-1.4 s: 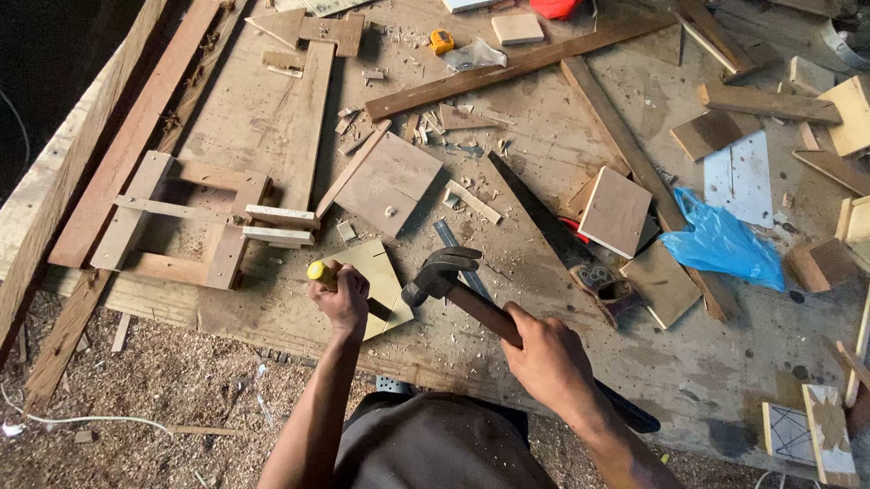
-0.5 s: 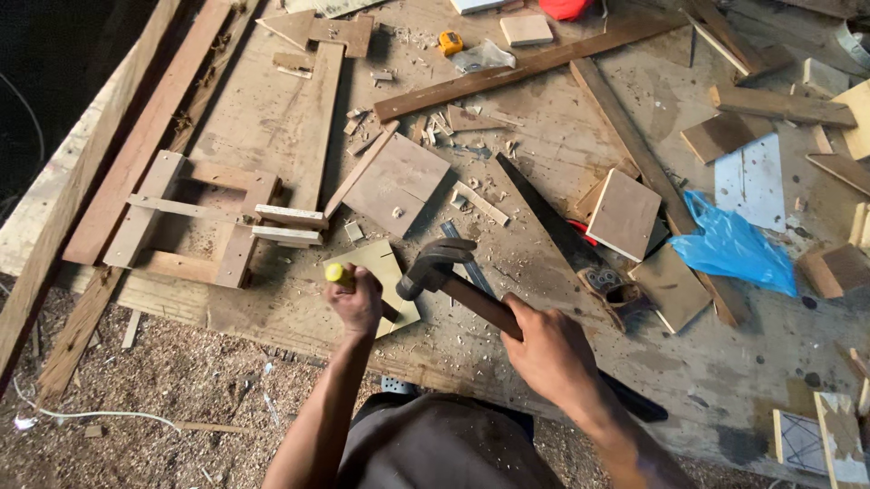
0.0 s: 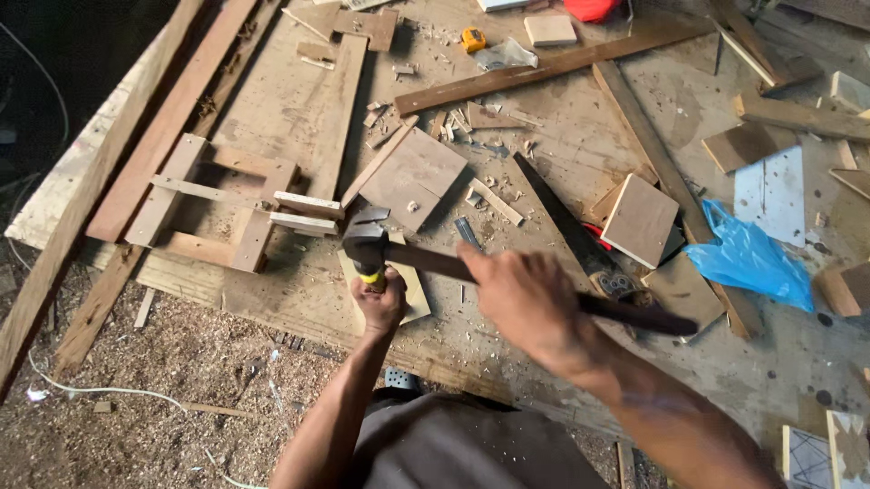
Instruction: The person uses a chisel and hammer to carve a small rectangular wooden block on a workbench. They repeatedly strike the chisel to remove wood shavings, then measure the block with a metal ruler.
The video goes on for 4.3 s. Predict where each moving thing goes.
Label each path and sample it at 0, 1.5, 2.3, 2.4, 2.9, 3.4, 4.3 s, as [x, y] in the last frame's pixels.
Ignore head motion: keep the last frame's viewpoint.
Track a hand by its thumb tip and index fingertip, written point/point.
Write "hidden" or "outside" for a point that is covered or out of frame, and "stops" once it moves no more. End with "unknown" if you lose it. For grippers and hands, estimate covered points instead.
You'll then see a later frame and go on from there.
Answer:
claw hammer with dark wooden handle: [446, 266] [498, 295] [513, 308] [513, 309] [512, 300] [475, 283] [506, 279]
yellow-handled chisel: [374, 285] [334, 277] [364, 270] [364, 271] [369, 279] [398, 288] [405, 283]
left hand: [392, 267]/[395, 282] [316, 250]/[322, 258] [349, 242]/[361, 256] [349, 243]/[361, 257] [365, 262]/[370, 266] [408, 288]/[405, 282] [414, 281]/[404, 270]
right hand: [483, 265]/[469, 243] [512, 317]/[511, 283] [528, 333]/[530, 304] [530, 333]/[532, 306] [525, 324]/[529, 303] [492, 300]/[492, 273] [511, 291]/[518, 265]

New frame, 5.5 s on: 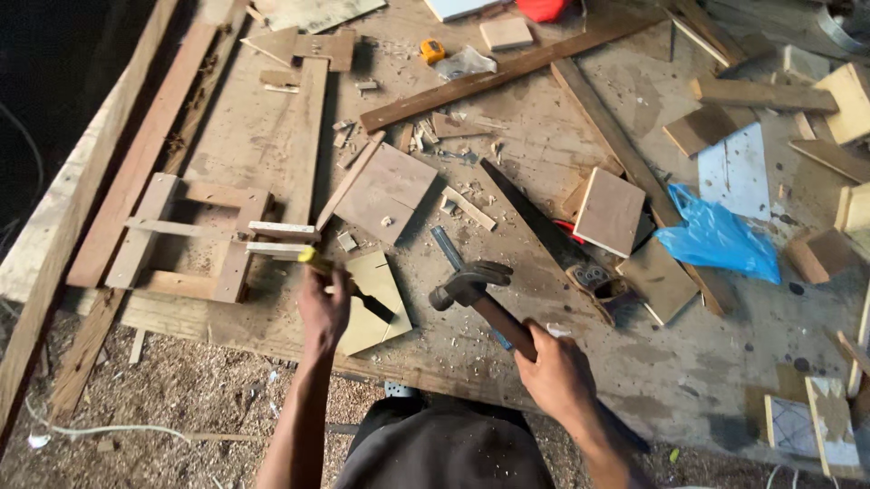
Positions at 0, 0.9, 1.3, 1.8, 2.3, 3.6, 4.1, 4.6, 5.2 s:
claw hammer with dark wooden handle: [506, 323] [494, 302] [499, 295] [502, 305] [497, 288] [526, 210] [483, 280] [507, 301] [509, 304]
yellow-handled chisel: [345, 285] [368, 297] [360, 290] [351, 286] [372, 287] [387, 287] [342, 279] [322, 298] [343, 282]
left hand: [339, 266]/[334, 265] [371, 289]/[366, 287] [365, 284]/[358, 281] [350, 272]/[339, 270] [380, 283]/[369, 276] [395, 297]/[391, 287] [337, 270]/[334, 264] [297, 284]/[298, 290] [333, 270]/[319, 271]
right hand: [516, 346]/[521, 328] [505, 319]/[509, 308] [510, 308]/[512, 299] [515, 322]/[514, 303] [510, 303]/[507, 290] [517, 228]/[524, 213] [500, 296]/[496, 259] [519, 318]/[520, 296] [523, 317]/[527, 311]

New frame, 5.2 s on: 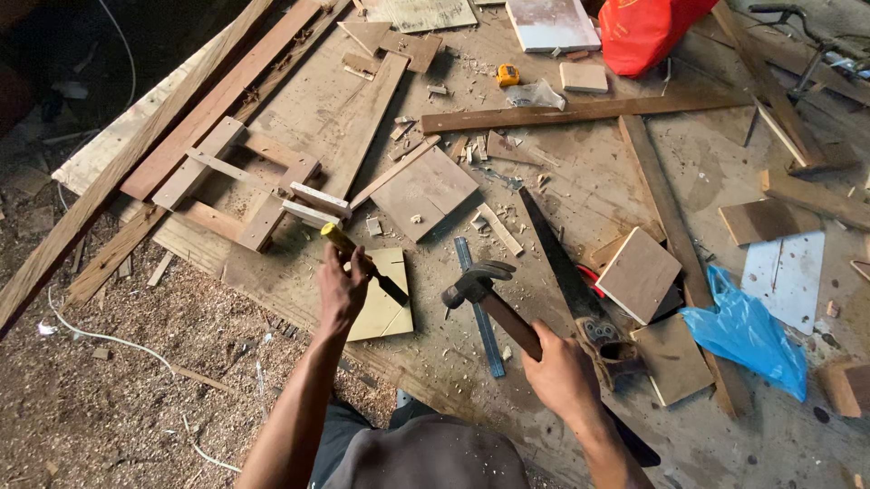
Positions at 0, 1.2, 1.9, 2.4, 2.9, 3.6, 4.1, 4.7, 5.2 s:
claw hammer with dark wooden handle: [515, 327] [558, 240] [491, 292] [526, 320] [541, 330] [530, 322] stops
yellow-handled chisel: [364, 265] [413, 273] [411, 278] [348, 270] [375, 309] [431, 359] [428, 358] [501, 301] [512, 314]
pale yellowish slotted wooden block: [377, 295] [377, 295] [377, 295] [377, 295] [377, 295] [377, 295] [377, 295] [378, 293] [335, 308]
left hand: [358, 251]/[346, 249] [424, 282]/[411, 275] [421, 288]/[413, 278] [327, 258]/[331, 262] [347, 301]/[349, 304] [383, 362]/[406, 377] [399, 352]/[395, 372] [363, 352]/[423, 292] [370, 337]/[362, 274]
right hand: [526, 345]/[531, 340] [543, 257]/[556, 258] [509, 305]/[510, 282] [517, 345]/[528, 340] [532, 349]/[545, 352] [464, 346]/[467, 332] [436, 350]/[430, 334] [486, 309]/[489, 299] [501, 310]/[497, 310]

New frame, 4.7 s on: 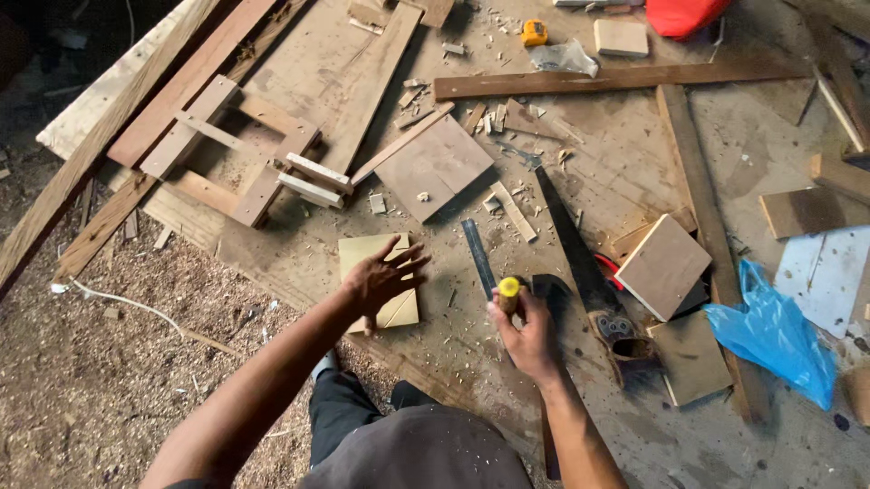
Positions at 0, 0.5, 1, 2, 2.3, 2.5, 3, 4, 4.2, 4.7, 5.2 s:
yellow-handled chisel: [510, 300] [521, 314] [542, 378] [437, 245] [417, 243] [408, 242] [396, 246] [449, 250] [488, 260] [493, 245] [409, 220]
pale yellowish slotted wooden block: [379, 283] [335, 294] [363, 280] [387, 292] [384, 288] [383, 287] [380, 285] [384, 298] [381, 293] stops
left hand: [365, 340]/[430, 278] [373, 322]/[366, 255] [393, 267]/[365, 244] [395, 296]/[388, 282] [391, 294]/[386, 277] [392, 292]/[385, 276] [387, 290]/[383, 274] [381, 318]/[381, 293] [377, 305]/[379, 285] [379, 306]/[377, 284] [380, 294]/[381, 275]
right hand: [493, 308]/[497, 296] [509, 310]/[505, 308] [512, 375]/[488, 336] [420, 246]/[427, 235] [398, 246]/[404, 232] [389, 244]/[397, 233] [376, 251]/[383, 236] [464, 228]/[452, 228] [545, 209]/[507, 221] [547, 197]/[509, 199] [395, 202]/[406, 195]

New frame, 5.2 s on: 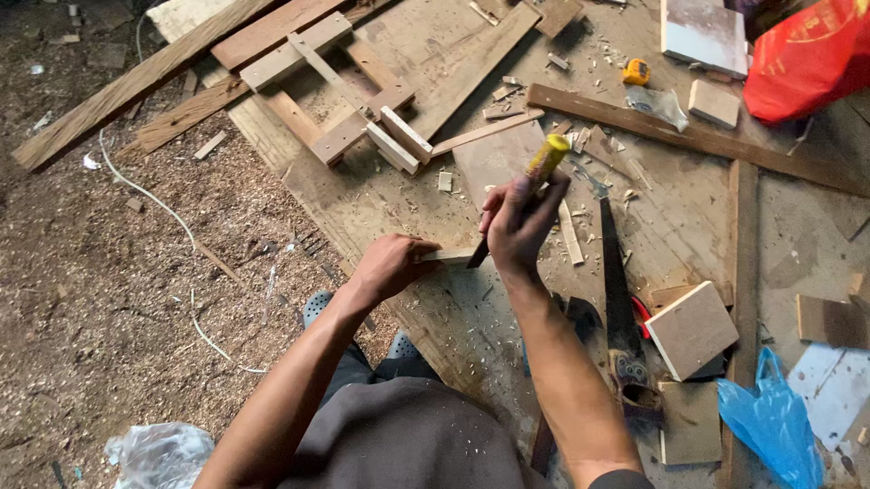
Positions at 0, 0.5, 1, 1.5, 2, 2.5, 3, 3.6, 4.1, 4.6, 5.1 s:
yellow-handled chisel: [521, 197] [497, 184] [494, 183] [495, 189] [515, 212] [529, 253] [565, 251] [506, 209] [497, 210] [498, 211] [496, 222]
pale yellowish slotted wooden block: [439, 257] [437, 255] [436, 255] [438, 254] [439, 238] [427, 252] [458, 273] [459, 274] [460, 271] [460, 270] [458, 284]
left hand: [436, 264]/[439, 247] [437, 263]/[439, 246] [437, 263]/[442, 248] [452, 242]/[452, 221] [476, 188]/[468, 168] [426, 276]/[400, 207] [449, 268]/[454, 252] [459, 275]/[450, 267] [460, 276]/[453, 268] [459, 277]/[463, 261] [508, 263]/[509, 185]
right hand: [519, 176]/[524, 175] [492, 162]/[505, 159] [486, 164]/[499, 160] [486, 172]/[498, 166] [511, 199]/[520, 193] [537, 238]/[534, 239] [582, 247]/[574, 227] [494, 202]/[510, 187] [483, 205]/[502, 186] [485, 206]/[502, 188] [482, 222]/[494, 199]

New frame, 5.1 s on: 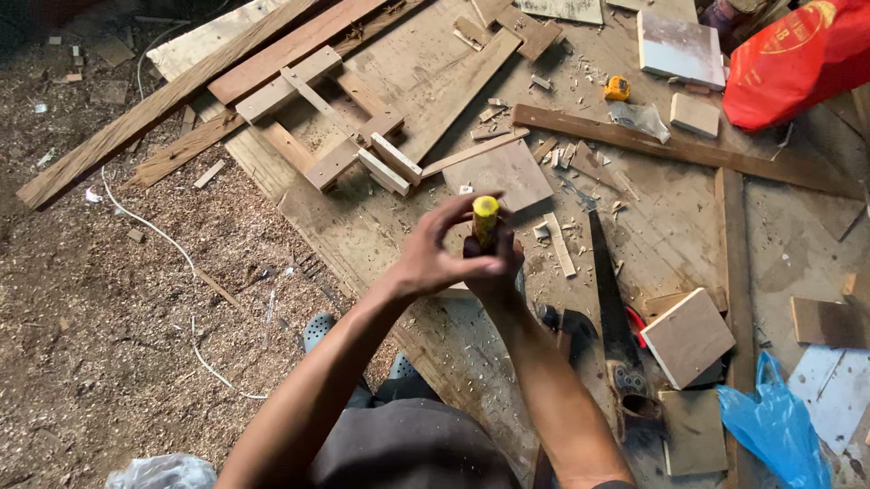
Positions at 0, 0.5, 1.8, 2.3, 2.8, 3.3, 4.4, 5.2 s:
yellow-handled chisel: [484, 234] [472, 244] [455, 251] [477, 248] [486, 244] [494, 240] [491, 233] [491, 244]
left hand: [495, 270]/[494, 197] [508, 209]/[509, 236] [480, 222]/[457, 250] [515, 221]/[495, 249] [529, 210]/[520, 233] [540, 202]/[530, 226] [539, 192]/[526, 212] [535, 207]/[521, 232]
right hand: [472, 235]/[482, 213] [484, 301]/[514, 239] [469, 297]/[466, 283] [468, 297]/[468, 288] [470, 295]/[472, 283] stops

